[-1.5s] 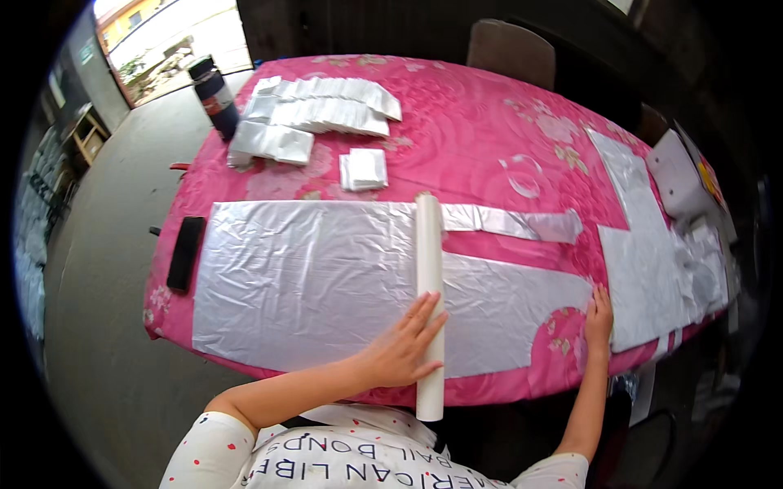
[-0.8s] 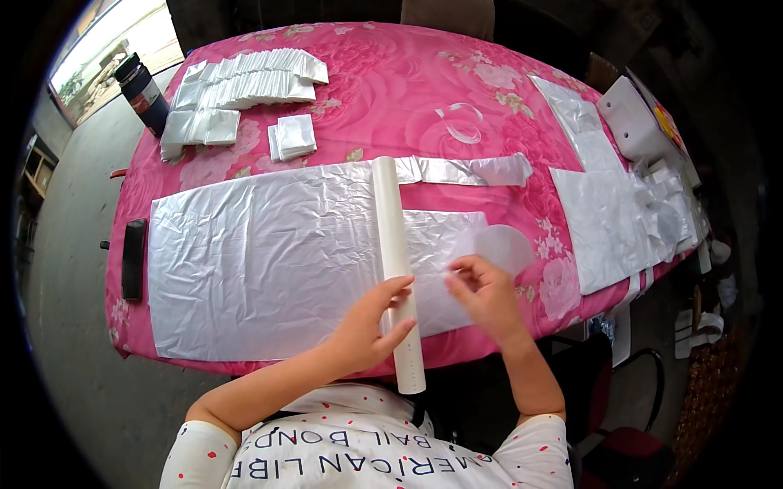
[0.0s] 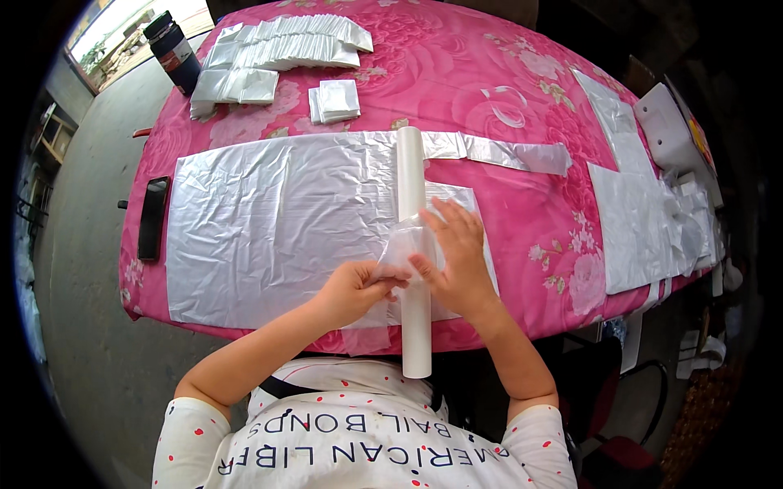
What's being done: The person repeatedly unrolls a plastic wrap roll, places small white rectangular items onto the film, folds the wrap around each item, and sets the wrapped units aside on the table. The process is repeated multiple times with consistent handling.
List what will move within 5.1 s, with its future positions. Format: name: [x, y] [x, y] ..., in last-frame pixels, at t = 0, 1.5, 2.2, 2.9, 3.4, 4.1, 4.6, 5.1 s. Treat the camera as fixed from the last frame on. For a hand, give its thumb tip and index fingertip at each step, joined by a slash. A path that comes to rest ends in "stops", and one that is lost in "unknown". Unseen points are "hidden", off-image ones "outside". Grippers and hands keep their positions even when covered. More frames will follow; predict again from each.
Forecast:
white plastic tube: [414, 251] [415, 250] [431, 250] [421, 256] stops
translucent white plastic apron: [330, 226] [346, 228] [344, 233] [337, 230] [334, 226] [331, 225] [313, 222] [309, 230]
left hand: [397, 283]/[407, 276] [389, 285]/[398, 286] [209, 244]/[212, 233] [404, 267]/[402, 222] [407, 265]/[404, 222] [407, 268]/[405, 222] [413, 269]/[414, 223] [386, 173]/[393, 158]
right hand: [407, 260]/[426, 214] [410, 365]/[436, 342] [432, 366]/[450, 348] [420, 305]/[441, 311] [442, 136]/[427, 145] [572, 95]/[565, 79] [209, 257]/[206, 229] [420, 256]/[420, 222]

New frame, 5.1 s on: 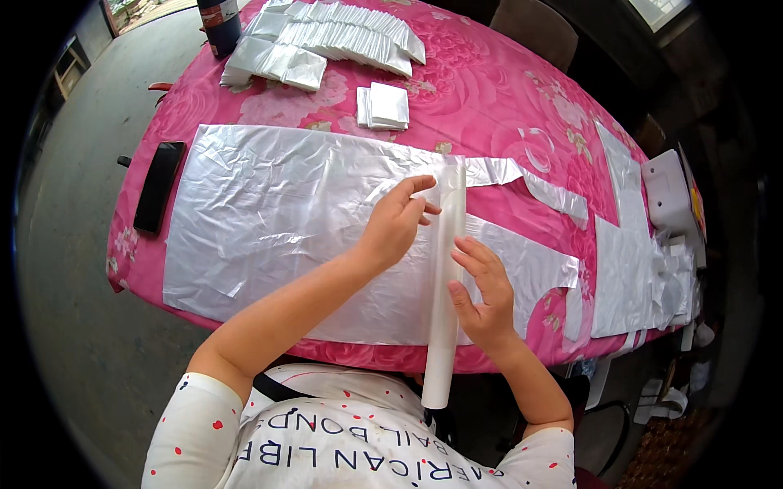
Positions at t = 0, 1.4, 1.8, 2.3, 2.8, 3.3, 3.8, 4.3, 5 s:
white plastic tube: [448, 281] [199, 246] [228, 262] [217, 245] [251, 254] [271, 274] [288, 312] [293, 327] [333, 299]
translucent white plastic apron: [336, 238] [197, 231] [233, 233] [222, 223] [257, 225] [280, 251] [296, 291] [328, 281] [359, 258]
left hand: [425, 197]/[429, 180] [206, 328]/[188, 293] [220, 355]/[200, 303] [229, 357]/[201, 311] [251, 381]/[276, 349] [239, 338]/[271, 348] [263, 380]/[273, 373] [259, 400]/[265, 380] [306, 318]/[317, 280]
right hand: [449, 284]/[455, 252] [231, 261]/[216, 224] [213, 289]/[203, 255] [197, 261]/[191, 210] [232, 219]/[245, 202] [256, 250]/[269, 233] [369, 196]/[364, 196] [412, 188]/[413, 195] [403, 167]/[403, 167]

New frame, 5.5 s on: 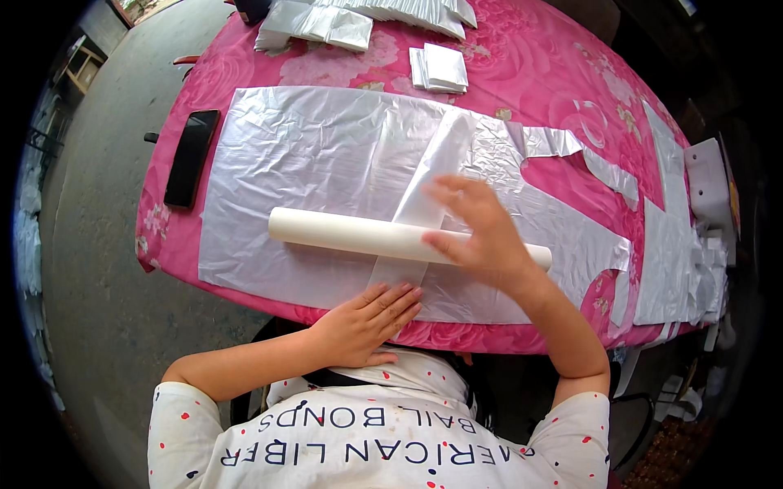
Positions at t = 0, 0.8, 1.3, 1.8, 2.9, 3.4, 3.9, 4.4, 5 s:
white plastic tube: [407, 241] [448, 284] [458, 142] stops
translucent white plastic apron: [420, 208] [409, 235] [408, 241] [409, 252] [420, 206] [413, 253] [411, 218] stops
left hand: [397, 359]/[414, 303] [390, 340]/[422, 319] [379, 338]/[410, 318] [382, 316]/[404, 268] [402, 263]/[417, 219] [386, 286]/[414, 265] [398, 228]/[373, 181] [438, 268]/[421, 188] [420, 273]/[397, 204]
right hand: [430, 236]/[430, 187] [473, 298]/[463, 266] [467, 174]/[456, 144] [426, 293]/[414, 269] [436, 248]/[428, 207] [433, 272]/[420, 264] [428, 226]/[433, 236] [426, 229]/[433, 238] [416, 229]/[426, 192]

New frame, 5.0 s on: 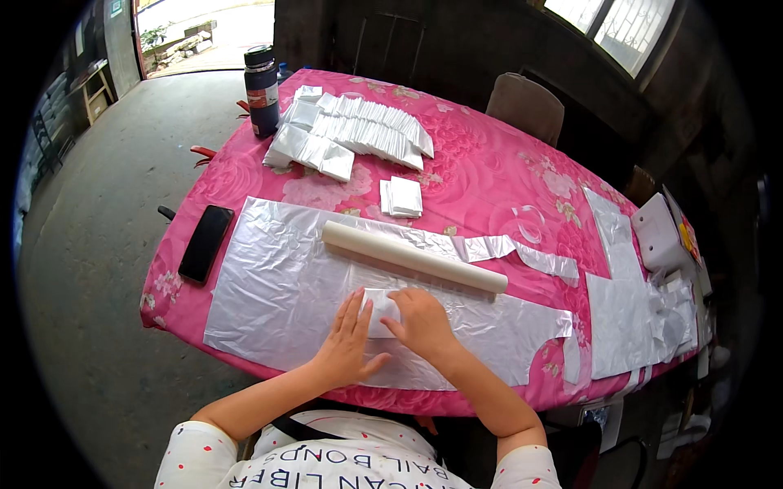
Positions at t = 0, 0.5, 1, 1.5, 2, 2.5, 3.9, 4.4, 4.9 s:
white plastic tube: [416, 257] [416, 257] [416, 257] [416, 257] [417, 320] [454, 334] stops
translucent white plastic apron: [382, 312] [297, 388] [396, 195] [421, 196] stops
translucent white plastic apron: [349, 287] [349, 287] [349, 287] [349, 287] [349, 287] [408, 314] [426, 312] [408, 309] [417, 312]
left hand: [387, 355]/[370, 302] [300, 404]/[303, 401] [311, 381]/[310, 353] [319, 380]/[320, 348] [425, 381]/[428, 330] [464, 388]/[468, 350] [450, 357]/[450, 355] [439, 360]/[438, 353] [449, 367]/[445, 361]
right hand: [384, 322]/[392, 295] [284, 410]/[275, 379] [409, 198]/[406, 202] [421, 235]/[430, 219] [437, 373]/[434, 342] [573, 345]/[578, 331] [470, 369]/[497, 339] [533, 338]/[535, 331] [448, 379]/[456, 362]

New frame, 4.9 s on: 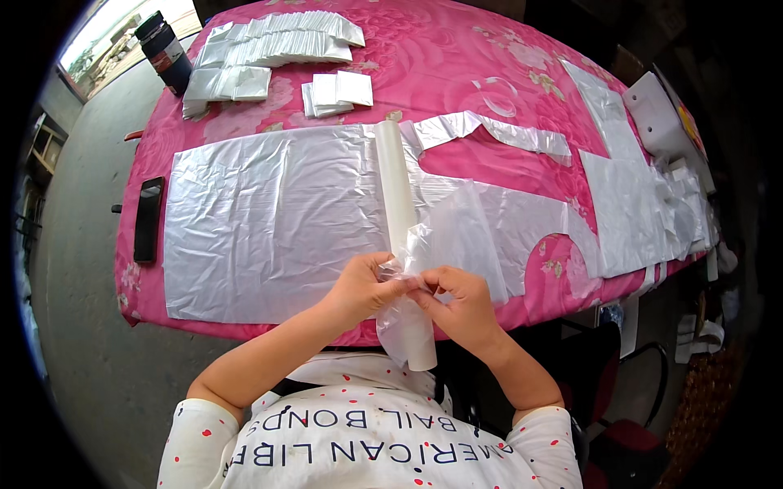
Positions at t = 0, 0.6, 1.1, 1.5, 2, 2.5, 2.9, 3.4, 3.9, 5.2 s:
white plastic tube: [404, 242] [404, 242] [403, 244] [404, 245] [408, 243] [406, 244] [404, 240] [404, 240] [404, 240] [385, 244]
translucent white plastic apron: [333, 222] [330, 223] [333, 225] [331, 225] [329, 223] [327, 222] [320, 224] [325, 226] [307, 217] [310, 225]
left hand: [415, 282]/[412, 273] [388, 266]/[387, 267] [236, 240]/[240, 246] [216, 234]/[215, 213] [391, 261]/[388, 218] stops
right hand: [416, 299]/[423, 274] [575, 265]/[576, 261] [411, 358]/[423, 343] [407, 359]/[417, 347] [408, 361]/[419, 352] [402, 200]/[415, 218] [460, 111]/[448, 107] [601, 89]/[588, 72] [189, 228]/[180, 206] [377, 269]/[366, 223]

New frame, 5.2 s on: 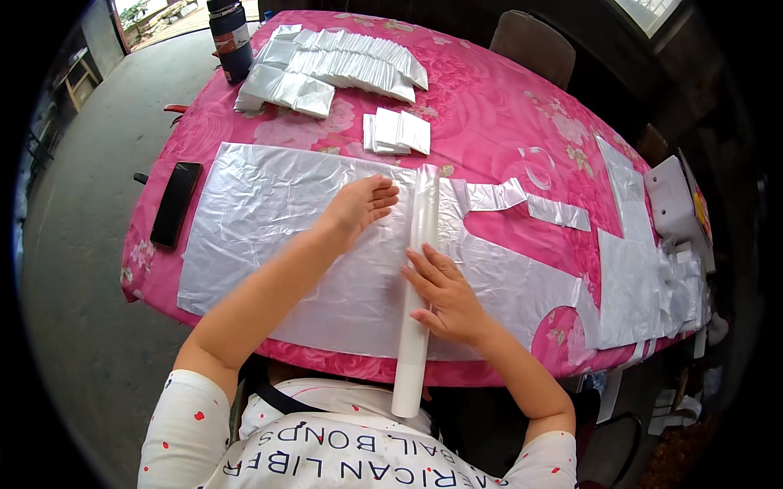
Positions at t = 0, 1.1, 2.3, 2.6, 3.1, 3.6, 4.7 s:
white plastic tube: [418, 291] [212, 247] [301, 315] [294, 326] [297, 332] [288, 389] [366, 312]
translucent white plastic apron: [343, 254] [213, 232] [310, 302] [302, 312] [318, 306] [428, 262] [380, 257]
left hand: [376, 174]/[392, 184] [225, 353]/[190, 310] [263, 377]/[289, 375] [253, 386]/[288, 387] [253, 404]/[283, 390] [231, 423]/[245, 406] [359, 394]/[376, 346]
right hand: [407, 312]/[404, 267] [196, 239]/[209, 192] [373, 208]/[380, 200] [381, 221]/[376, 220] [385, 226]/[387, 232] [494, 200]/[493, 208] [404, 232]/[413, 199]

